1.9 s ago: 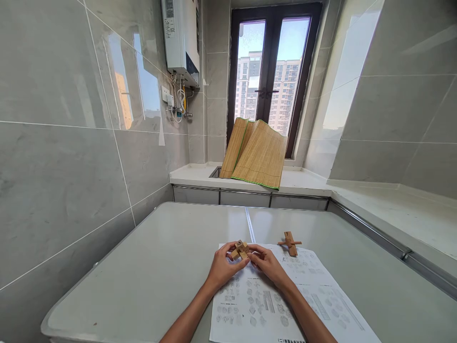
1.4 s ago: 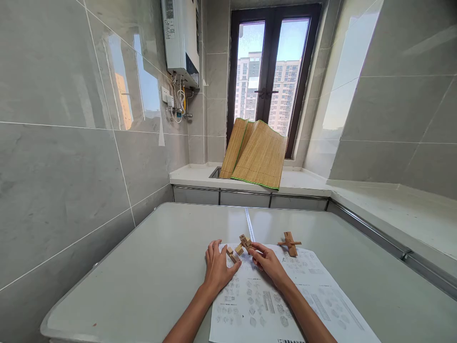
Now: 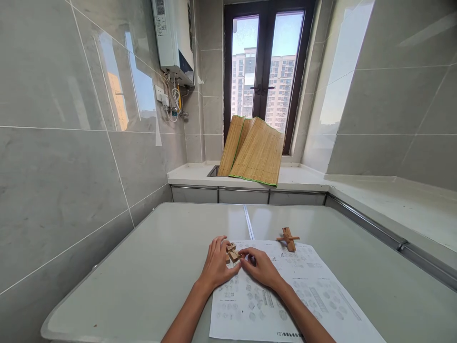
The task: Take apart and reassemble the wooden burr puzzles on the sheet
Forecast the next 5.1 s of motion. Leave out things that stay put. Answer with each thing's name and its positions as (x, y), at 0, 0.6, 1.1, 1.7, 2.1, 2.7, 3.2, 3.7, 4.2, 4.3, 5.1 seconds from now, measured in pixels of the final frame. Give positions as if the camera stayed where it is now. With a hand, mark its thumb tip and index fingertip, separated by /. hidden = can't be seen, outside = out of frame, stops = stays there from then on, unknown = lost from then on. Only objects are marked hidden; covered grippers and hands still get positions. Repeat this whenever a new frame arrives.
small light wooden burr puzzle: (233, 253) (229, 246) (232, 247) (227, 248) (220, 246) stops
brown puzzle slat with closed slot: (288, 239) (288, 239) (288, 234) (268, 227) (247, 255) (241, 252) (240, 258) (239, 260) (240, 255) (242, 253) (240, 248)
left hand: (238, 262)/(234, 249) (232, 251)/(233, 246) (236, 253)/(236, 245) (234, 245)/(234, 243) (241, 262)/(255, 251) (250, 266)/(242, 243) (252, 271)/(243, 246) (252, 274)/(243, 248) (253, 276)/(244, 247) (254, 277)/(245, 248) (233, 241)/(246, 245)
right hand: (243, 259)/(240, 255) (258, 239)/(257, 240) (287, 232)/(280, 235) (271, 235)/(274, 243) (257, 262)/(263, 271) (250, 247)/(247, 251) (248, 249)/(247, 254) (249, 249)/(248, 255) (250, 248)/(248, 251) (253, 245)/(251, 249) (251, 250)/(254, 252)

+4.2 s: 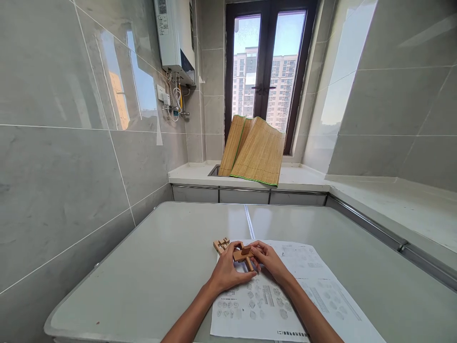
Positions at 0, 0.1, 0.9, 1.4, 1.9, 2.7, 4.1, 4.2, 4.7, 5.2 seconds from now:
brown puzzle slat with closed slot: (241, 254) (243, 252) (241, 247) (242, 247) (244, 248) (242, 245) (230, 247) (233, 246) (241, 264) (232, 258)
brown notched puzzle slat: hidden hidden hidden hidden hidden (247, 261) (237, 256) stops
left hand: (254, 275)/(245, 247) (255, 275)/(245, 248) (234, 241)/(247, 245) (243, 249)/(252, 249) (238, 243)/(250, 247) (244, 252)/(251, 248) (236, 245)/(238, 252) (237, 247)/(238, 256) (243, 261)/(243, 267) (236, 257)/(235, 255)
right hand: (251, 247)/(249, 251) (253, 244)/(251, 249) (252, 249)/(255, 251) (244, 262)/(239, 250) (245, 257)/(241, 252) (246, 257)/(242, 249) (260, 244)/(259, 253) (259, 246)/(258, 251) (257, 249)/(254, 252) (252, 252)/(252, 257)

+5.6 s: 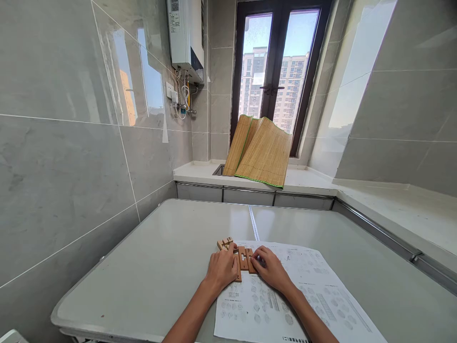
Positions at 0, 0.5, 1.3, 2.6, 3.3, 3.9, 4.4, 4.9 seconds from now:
small light wooden burr puzzle: (225, 245) (225, 245) (225, 245) (227, 246) (224, 242) (225, 241) (254, 248) (253, 243)
left hand: (235, 257)/(237, 250) (215, 241)/(217, 240) (214, 244)/(217, 243) (233, 248)/(234, 240) (231, 240)/(229, 241) (231, 242)/(226, 239) (260, 256)/(259, 241) (259, 253)/(251, 233)
right hand: (253, 257)/(254, 263) (258, 249)/(258, 256) (257, 252)/(257, 259) (257, 252)/(256, 259) (257, 252)/(256, 258) (257, 253)/(256, 259) (263, 240)/(253, 238) (263, 242)/(257, 238)

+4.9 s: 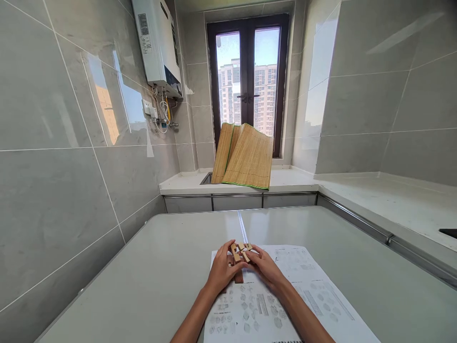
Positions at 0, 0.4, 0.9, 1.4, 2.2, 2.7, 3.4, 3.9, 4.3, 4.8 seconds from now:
small light wooden burr puzzle: (241, 252) (224, 253) (224, 249) (241, 244) (238, 245) (239, 248) (240, 250) stops
left hand: (246, 263)/(237, 243) (214, 238)/(228, 253) (226, 243)/(227, 252) (233, 248)/(236, 248) (239, 253)/(240, 251) (240, 254)/(241, 255) (242, 256)/(243, 260) (239, 253)/(241, 255) (238, 252)/(240, 253) (241, 256)/(240, 254)
right hand: (248, 250)/(244, 247) (250, 252)/(249, 251) (253, 251)/(253, 254) (252, 244)/(243, 245) (243, 256)/(236, 250) (243, 258)/(244, 254) (243, 259)/(246, 257) (239, 262)/(246, 260) (242, 258)/(242, 256) (241, 260)/(241, 260)

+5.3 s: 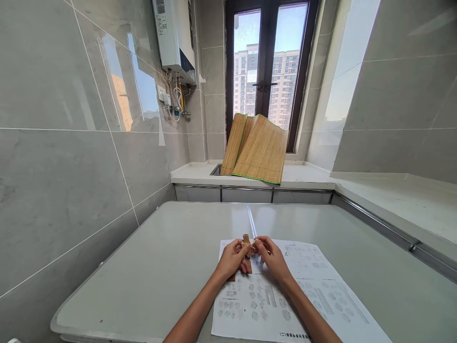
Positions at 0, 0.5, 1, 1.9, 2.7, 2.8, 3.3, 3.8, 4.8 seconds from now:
left hand: (251, 244)/(251, 249) (249, 242)/(251, 246) (246, 239)/(247, 246) (240, 236)/(242, 242) (241, 237)/(241, 242) (242, 238)/(241, 242) (244, 242)/(240, 248) (248, 246)/(249, 247) (255, 254)/(250, 236)
right hand: (257, 242)/(254, 243) (258, 242)/(254, 248) (261, 238)/(258, 243) (255, 253)/(255, 246) (255, 244)/(255, 249) (254, 245)/(254, 249) (252, 247)/(253, 252) (252, 248)/(252, 253) (258, 241)/(256, 252)

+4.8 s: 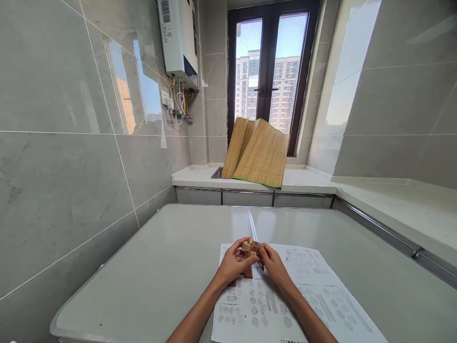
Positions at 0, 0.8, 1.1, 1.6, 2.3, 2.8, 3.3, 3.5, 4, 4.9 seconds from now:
small light wooden burr puzzle: (249, 248) (267, 244) (299, 246) (310, 253) stops
brown puzzle slat with closed slot: (232, 278) (232, 278) (232, 278) (232, 278) (227, 268) (225, 266) (232, 249) stops
left hand: (256, 258)/(251, 240) (253, 268)/(249, 246) (247, 293)/(243, 251) (249, 290)/(243, 253) (238, 292)/(235, 251) (238, 284)/(234, 248) (225, 243)/(237, 244) (225, 244)/(238, 244) (226, 249)/(237, 242) (230, 251)/(236, 241)
right hand: (259, 245)/(257, 256) (276, 238)/(273, 247) (304, 242)/(308, 248) (313, 247)/(320, 251) (250, 275)/(249, 265) (249, 271)/(250, 263) (252, 280)/(245, 266) (252, 280)/(244, 266) (255, 274)/(245, 263) (258, 269)/(247, 261)

